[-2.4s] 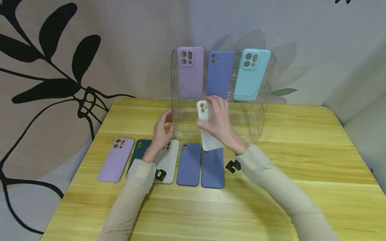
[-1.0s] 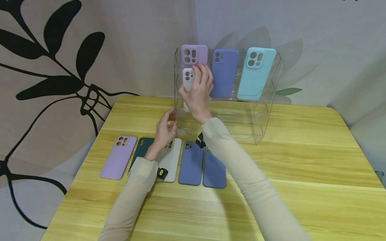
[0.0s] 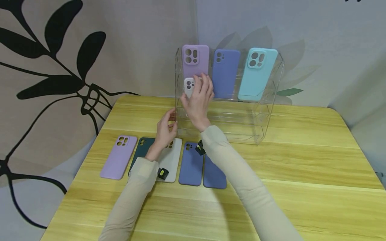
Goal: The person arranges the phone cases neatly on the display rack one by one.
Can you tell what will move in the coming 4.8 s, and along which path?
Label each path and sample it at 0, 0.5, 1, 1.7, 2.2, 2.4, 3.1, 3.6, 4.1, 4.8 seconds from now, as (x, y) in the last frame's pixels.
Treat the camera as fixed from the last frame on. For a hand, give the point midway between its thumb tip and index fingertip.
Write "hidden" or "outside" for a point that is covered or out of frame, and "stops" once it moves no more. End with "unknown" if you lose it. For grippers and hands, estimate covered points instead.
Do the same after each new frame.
blue phone case: (215, 166) (215, 166) (215, 166) (215, 166) (215, 166) (216, 166) (221, 167) (227, 169) (225, 151) (224, 99)
right hand: (186, 85) (194, 91) (200, 117) (206, 146) (207, 150) (207, 149) (208, 153) (212, 154) (213, 134) (215, 82)

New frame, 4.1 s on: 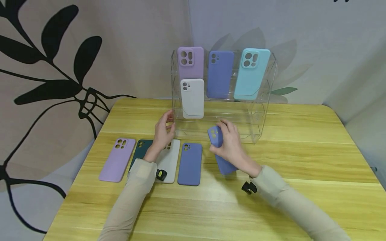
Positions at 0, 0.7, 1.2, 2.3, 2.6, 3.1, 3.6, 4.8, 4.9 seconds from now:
blue phone case: (223, 150) (220, 99) (220, 90) (221, 99) stops
right hand: (210, 133) (210, 83) (212, 75) (211, 86) (212, 86) (222, 89) (237, 100) (262, 116) (262, 116)

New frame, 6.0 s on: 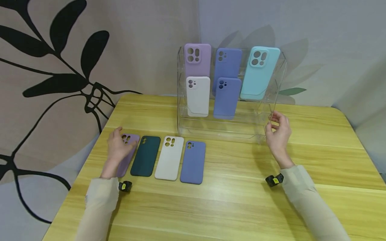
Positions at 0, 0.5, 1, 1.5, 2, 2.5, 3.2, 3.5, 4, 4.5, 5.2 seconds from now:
lilac phone case: (122, 155) (122, 155) (121, 155) (126, 150) (151, 136) (185, 121) (254, 90) (266, 84) (264, 86) (261, 95) (260, 100)
left hand: (125, 134) (122, 144) (120, 146) (124, 141) (147, 127) (183, 114) (250, 77) (262, 70) (263, 71) (263, 82) (261, 88)

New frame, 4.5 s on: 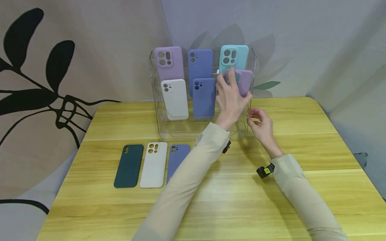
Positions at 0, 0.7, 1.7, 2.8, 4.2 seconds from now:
left hand: (237, 80) (236, 85) (214, 85) (133, 137) (129, 149)

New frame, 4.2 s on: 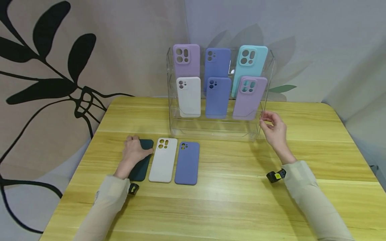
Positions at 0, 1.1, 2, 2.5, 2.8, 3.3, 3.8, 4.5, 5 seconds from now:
dark green phone case: (140, 160) (168, 142) (189, 113) (189, 116) (189, 117) stops
left hand: (141, 143) (170, 125) (187, 99) (188, 103) (187, 104) (187, 107) (188, 108) (168, 121) (163, 139)

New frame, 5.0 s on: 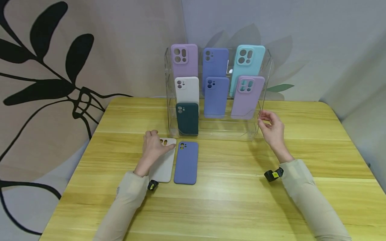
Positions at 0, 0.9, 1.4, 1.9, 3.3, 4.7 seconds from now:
off-white phone case with large camera holes: (162, 160) (162, 160) (160, 161) (165, 159) (205, 137) (219, 115)
left hand: (162, 139) (164, 147) (162, 145) (169, 143) (206, 120) (216, 100)

